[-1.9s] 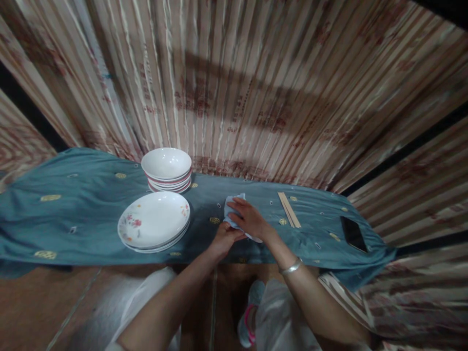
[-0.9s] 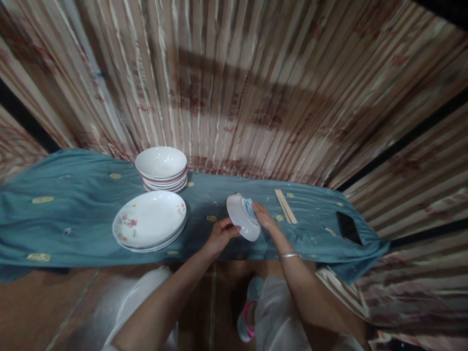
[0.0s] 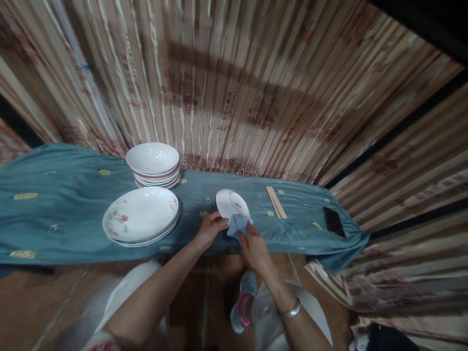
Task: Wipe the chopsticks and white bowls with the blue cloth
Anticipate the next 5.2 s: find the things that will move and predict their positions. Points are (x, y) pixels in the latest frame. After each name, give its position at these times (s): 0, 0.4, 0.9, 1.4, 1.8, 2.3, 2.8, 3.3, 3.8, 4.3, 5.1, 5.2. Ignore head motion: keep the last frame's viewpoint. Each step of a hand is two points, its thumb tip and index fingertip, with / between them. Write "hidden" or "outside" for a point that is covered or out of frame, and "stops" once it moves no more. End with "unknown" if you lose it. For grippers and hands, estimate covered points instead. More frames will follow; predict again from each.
light blue cloth: (238, 225) (233, 220) (224, 213) (226, 208) (233, 209) (236, 215) (232, 222) (226, 216) (230, 205) (240, 206) (241, 218) (239, 220)
left hand: (232, 219)/(231, 215) (234, 221)/(234, 217) (227, 227)/(224, 231) (233, 227)/(231, 222) (232, 227)/(230, 222) (231, 227)/(230, 222) (233, 228)/(232, 221) (233, 230)/(231, 231) (234, 230)/(235, 225) (234, 231)/(234, 227) (235, 227)/(235, 223) (237, 227)/(236, 223)
right hand: (242, 233)/(244, 220) (237, 229)/(233, 214) (224, 220)/(227, 204) (230, 207)/(230, 197) (236, 208)/(235, 200) (239, 216)/(238, 207) (238, 227)/(234, 211) (229, 220)/(229, 203) (236, 201)/(233, 192) (246, 202)/(242, 197) (246, 218)/(247, 212) (246, 220)/(247, 214)

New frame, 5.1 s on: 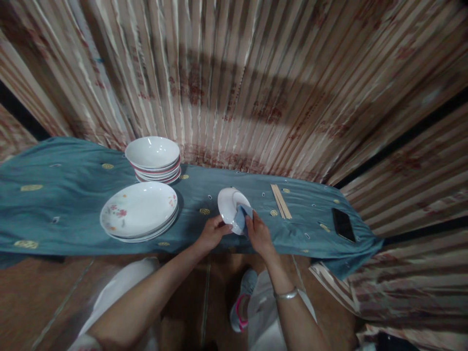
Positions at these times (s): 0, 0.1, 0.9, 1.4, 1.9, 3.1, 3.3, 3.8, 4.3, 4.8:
light blue cloth: (242, 216) (240, 219) (241, 224) (251, 228) (257, 232) (260, 223) (261, 222) (265, 215) (244, 217) (242, 203)
white floral dish: (235, 210) (235, 210) (241, 204) (242, 202) (246, 206) (244, 207) (244, 207) (244, 208) (241, 211) (241, 212)
left hand: (235, 227)/(235, 222) (236, 226)/(236, 222) (236, 228)/(246, 225) (239, 231)/(248, 231) (241, 233)/(248, 236) (234, 219)/(230, 210) (234, 217)/(230, 210) (232, 215)/(226, 209) (229, 219)/(223, 212) (228, 221)/(224, 213)
right hand: (247, 217)/(249, 210) (247, 219)/(248, 212) (244, 227)/(247, 214) (252, 223)/(248, 219) (254, 221)/(254, 230) unknown

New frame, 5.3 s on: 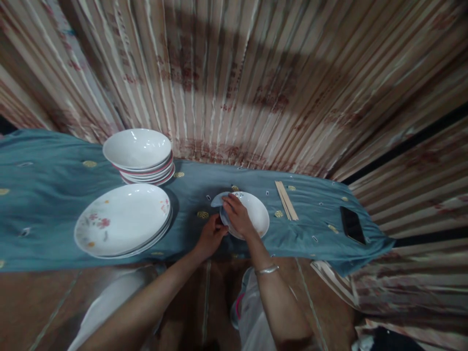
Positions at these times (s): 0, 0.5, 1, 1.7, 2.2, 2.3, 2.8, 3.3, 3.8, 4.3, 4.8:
light blue cloth: (222, 206) (232, 230) (243, 232) (250, 205) (230, 198) (225, 198) (221, 218) (248, 235) (275, 220) (271, 239) (265, 230)
white floral dish: (245, 215) (245, 216) (245, 217) (245, 216) (246, 217) (246, 216) (246, 216) (246, 215) (248, 215) (251, 209) (258, 199)
left hand: (228, 227)/(225, 219) (228, 231)/(225, 218) (230, 227)/(225, 218) (230, 226)/(225, 217) (229, 226)/(226, 217) (229, 226)/(226, 218) (228, 227)/(225, 218) (231, 225)/(225, 217) (231, 223)/(225, 215) (233, 212)/(227, 206) (244, 207)/(239, 197)
right hand: (224, 203)/(220, 198) (230, 224)/(225, 225) (246, 230)/(242, 233) (255, 207)/(252, 200) (233, 202)/(229, 191) (229, 204)/(224, 195) (231, 224)/(219, 221) (254, 237)/(244, 237) (283, 223)/(274, 222) (269, 224)/(269, 235) (265, 216)/(262, 223)

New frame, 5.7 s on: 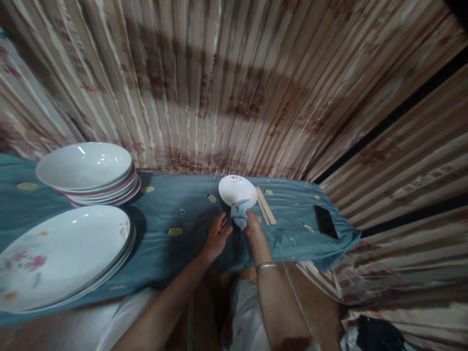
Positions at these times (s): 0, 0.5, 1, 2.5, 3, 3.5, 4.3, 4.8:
light blue cloth: hidden hidden (198, 228) (132, 268) (170, 263) (224, 233) (211, 226) (206, 221)
white floral dish: (60, 257) (60, 257) (60, 257) (55, 260) (50, 268) (180, 219) (202, 237) (204, 235)
left hand: (231, 226)/(227, 214) (227, 232)/(224, 219) (190, 241)/(190, 223) (26, 264)/(10, 256) outside (166, 235)/(143, 211) (188, 243)/(178, 220) (183, 234)/(179, 219)

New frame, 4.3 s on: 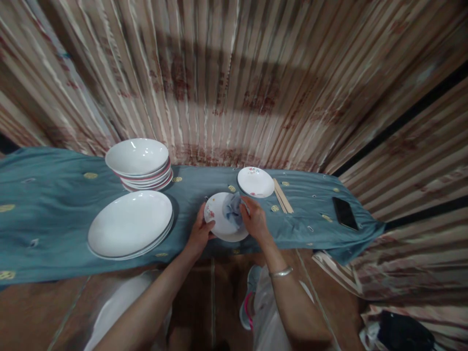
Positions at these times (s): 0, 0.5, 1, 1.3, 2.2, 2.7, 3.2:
light blue cloth: (234, 209) (229, 206) (213, 205) (208, 213) (239, 234) (241, 214) (234, 200)
left hand: (216, 221)/(206, 203) (212, 213)/(206, 202) (212, 213)/(206, 202) (208, 211)/(210, 206) (214, 213)/(208, 201) stops
right hand: (241, 206)/(238, 197) (234, 210)/(229, 202) (214, 210)/(211, 197) (211, 218)/(202, 209) (242, 234)/(237, 233) (246, 212)/(241, 211) (238, 203)/(234, 198)

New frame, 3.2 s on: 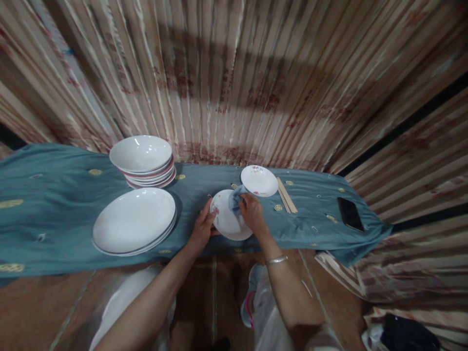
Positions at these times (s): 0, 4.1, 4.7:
light blue cloth: (237, 199) (241, 224) (240, 204)
right hand: (241, 202)/(237, 196) (246, 225)/(242, 231) (243, 205)/(239, 207)

